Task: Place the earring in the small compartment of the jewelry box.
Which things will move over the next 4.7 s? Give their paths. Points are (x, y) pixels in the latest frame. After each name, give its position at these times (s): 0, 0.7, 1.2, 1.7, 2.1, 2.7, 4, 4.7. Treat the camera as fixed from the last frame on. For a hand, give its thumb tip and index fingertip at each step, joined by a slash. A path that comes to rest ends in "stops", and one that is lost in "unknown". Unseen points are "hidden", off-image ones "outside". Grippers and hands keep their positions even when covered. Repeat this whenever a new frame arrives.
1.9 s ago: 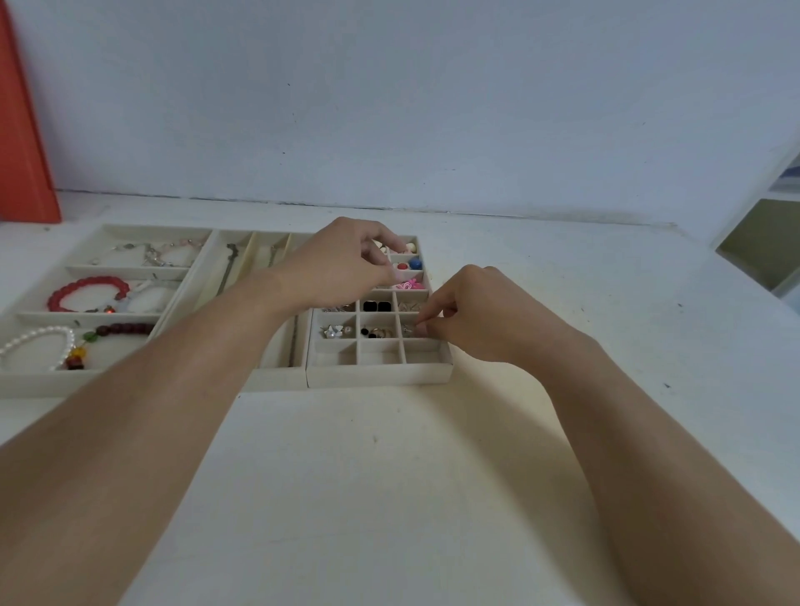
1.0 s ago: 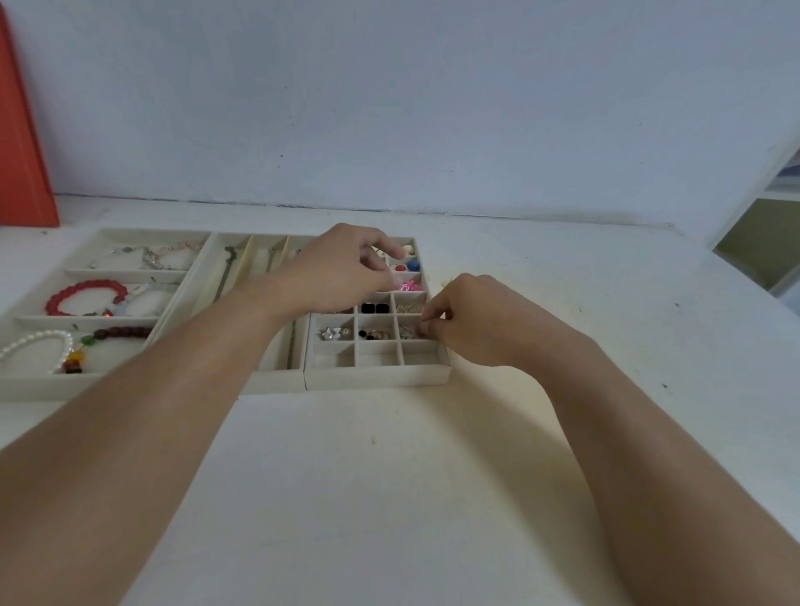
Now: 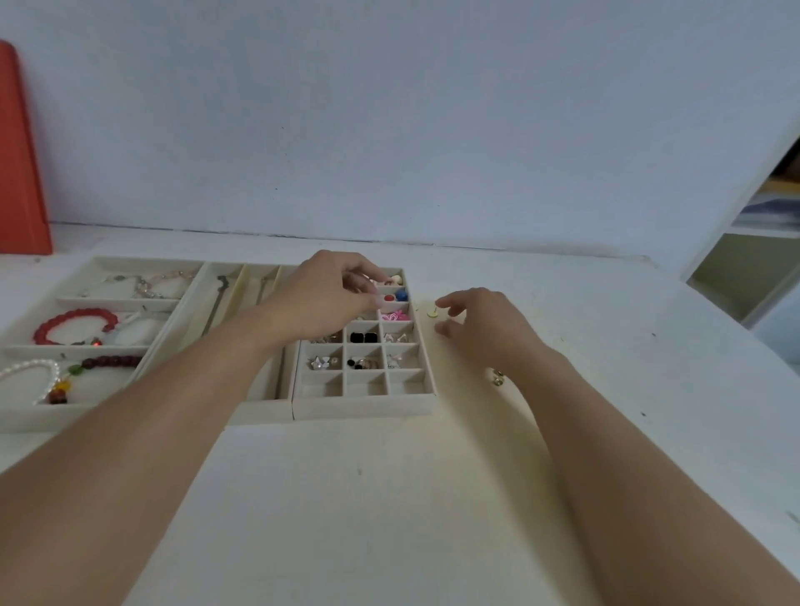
round black G earring: hidden hidden (394, 272) hidden hidden hidden hidden (322, 362)
round black G earring: (432, 312) (432, 312) (432, 312) (432, 312) hidden hidden hidden (365, 329)
left hand: (384, 299)/(389, 280) (379, 295)/(384, 278) (403, 281)/(397, 280) (386, 290)/(373, 289) (380, 290)/(390, 288) (383, 296)/(394, 294) (383, 300)/(393, 298) (336, 356)/(332, 349)
right hand: (440, 320)/(439, 300) (422, 297)/(419, 303) (399, 273)/(392, 280) (444, 306)/(446, 298) (425, 314)/(425, 312) (468, 314)/(458, 317) (465, 317)/(448, 310) (378, 328)/(369, 324)

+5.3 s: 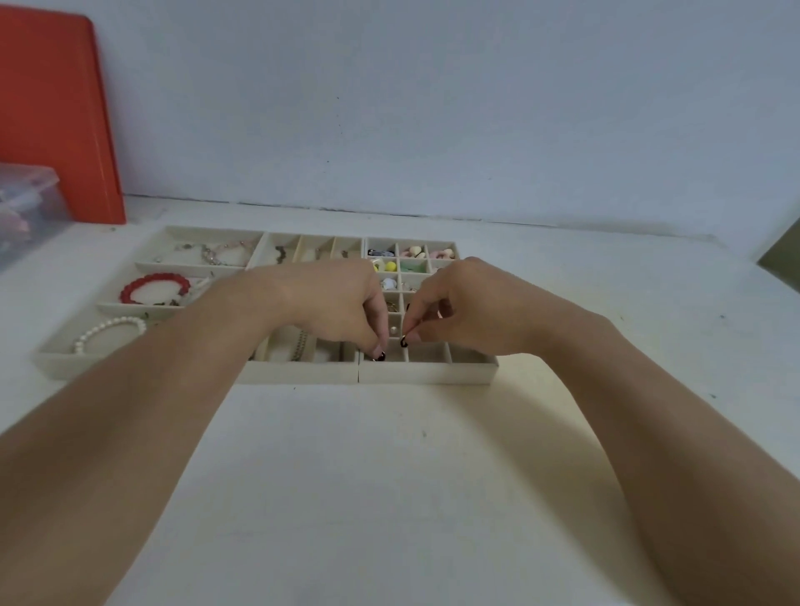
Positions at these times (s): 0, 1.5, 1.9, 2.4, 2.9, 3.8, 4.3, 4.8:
round black G earring: (404, 341) (390, 356) stops
small gold earring: (524, 314) (524, 314) (524, 314) (526, 318) (507, 273) (504, 278) (500, 278) (495, 272)
left hand: (384, 350)/(389, 355) (416, 288)/(421, 286) (498, 288)/(501, 285) (494, 290)/(498, 286) (512, 285)/(514, 274) (500, 283)/(506, 277) (494, 285)/(499, 273) (484, 268)/(484, 275)
right hand: (408, 335)/(404, 335) (473, 277)/(473, 280) (538, 314)/(532, 296) (525, 317)/(526, 312) (517, 278)/(517, 271) (510, 272)/(501, 277) (513, 289)/(509, 280) (504, 284)/(506, 260)

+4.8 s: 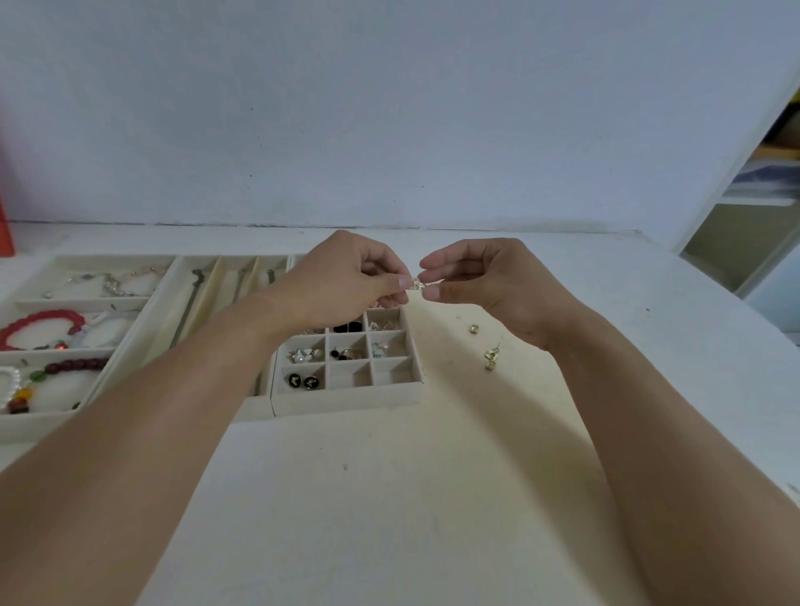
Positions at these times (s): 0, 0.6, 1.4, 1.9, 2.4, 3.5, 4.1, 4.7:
small gold earring: (491, 355) (491, 355) (492, 355) (449, 303) (408, 288) (417, 275) (413, 269) (352, 361)
left hand: (406, 281)/(407, 288) (412, 284)/(412, 293) (417, 312)/(420, 307) (419, 310)/(431, 306) (415, 276)/(424, 290) (404, 266)/(412, 274) (406, 266)/(417, 275) (355, 229)/(359, 231)
right hand: (425, 297)/(427, 272) (419, 297)/(424, 295) (498, 361)/(484, 350) (454, 303)/(456, 301) (427, 276)/(429, 272) (425, 285)/(423, 276) (417, 274)/(419, 272) (364, 356)/(351, 360)

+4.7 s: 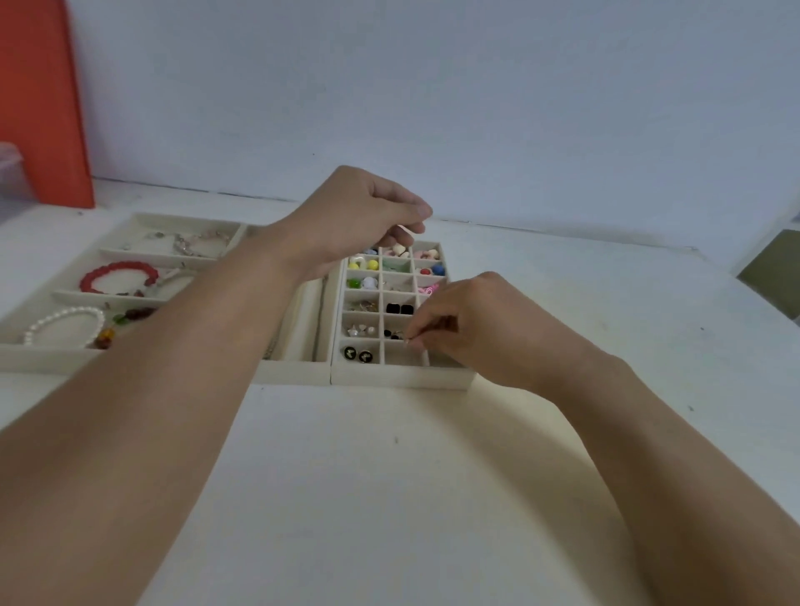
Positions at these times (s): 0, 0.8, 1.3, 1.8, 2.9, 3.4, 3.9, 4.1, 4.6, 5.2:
small gold earring: hidden hidden hidden hidden (428, 294) (405, 355) stops
small gold earring: (408, 341) (390, 356) stops
left hand: (423, 213)/(425, 216) (417, 227)/(431, 226) (431, 258)/(428, 246) (430, 290)/(434, 263) (432, 294)/(425, 275) (425, 261)/(420, 250) (425, 261)/(422, 253) (426, 263)/(424, 255) (427, 267)/(424, 261) (434, 282)/(434, 273)
right hand: (419, 337)/(407, 340) (391, 351)/(390, 353) (431, 295)/(436, 299) (439, 275)/(445, 260) (432, 291)/(435, 292) (407, 353)/(411, 357) (411, 350)/(407, 359) (409, 351)/(404, 359) (417, 320)/(422, 323) (515, 335)/(521, 327)

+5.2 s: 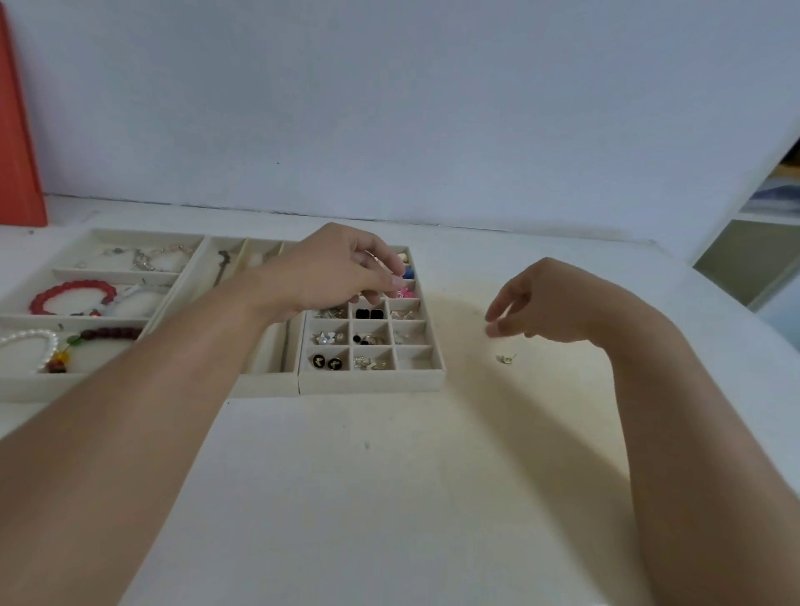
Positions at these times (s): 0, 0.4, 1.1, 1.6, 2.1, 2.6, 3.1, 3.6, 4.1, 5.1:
black and gold stud earring: (505, 360) (505, 360) (431, 263) (426, 265) hidden hidden hidden hidden hidden hidden
black and gold stud earring: hidden (493, 325) (493, 325) (493, 325) (493, 325) (487, 328) (471, 329) (451, 331) (444, 332) (451, 332)
left hand: (402, 285)/(401, 276) (409, 293)/(411, 285) (428, 271)/(423, 263) (418, 274)/(421, 266) (415, 271)/(414, 263) (419, 285)/(419, 282) (418, 287)/(417, 285) (416, 296)/(420, 291) (420, 343)/(419, 339) (410, 349)/(421, 360)
right hand: (484, 333)/(490, 325) (500, 362)/(504, 359) (434, 267)/(430, 273) (432, 266)/(420, 272) (492, 295)/(492, 290) (485, 324)/(488, 325) (475, 322)/(475, 330) (454, 331)/(453, 331) (446, 331)/(446, 333) (456, 331)/(455, 329)

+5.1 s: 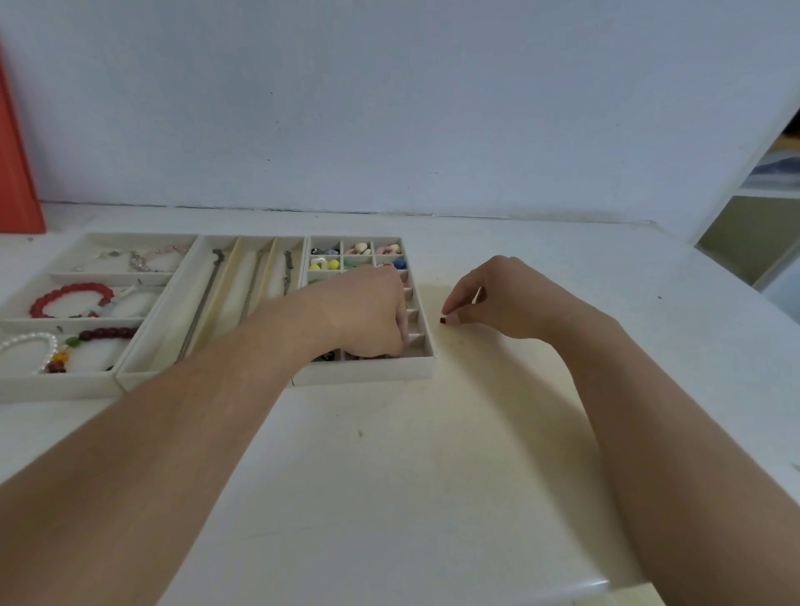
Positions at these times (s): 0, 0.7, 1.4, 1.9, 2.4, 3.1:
black and gold stud earring: (442, 320) (410, 342) (413, 351) (419, 351) (408, 353) (410, 354)
left hand: (401, 339)/(413, 349) (384, 317)/(387, 319) stops
right hand: (448, 319)/(447, 317) (414, 339)/(411, 336) (418, 340)/(414, 346) (424, 331)/(421, 336) (420, 332)/(419, 339) (423, 301)/(429, 311)

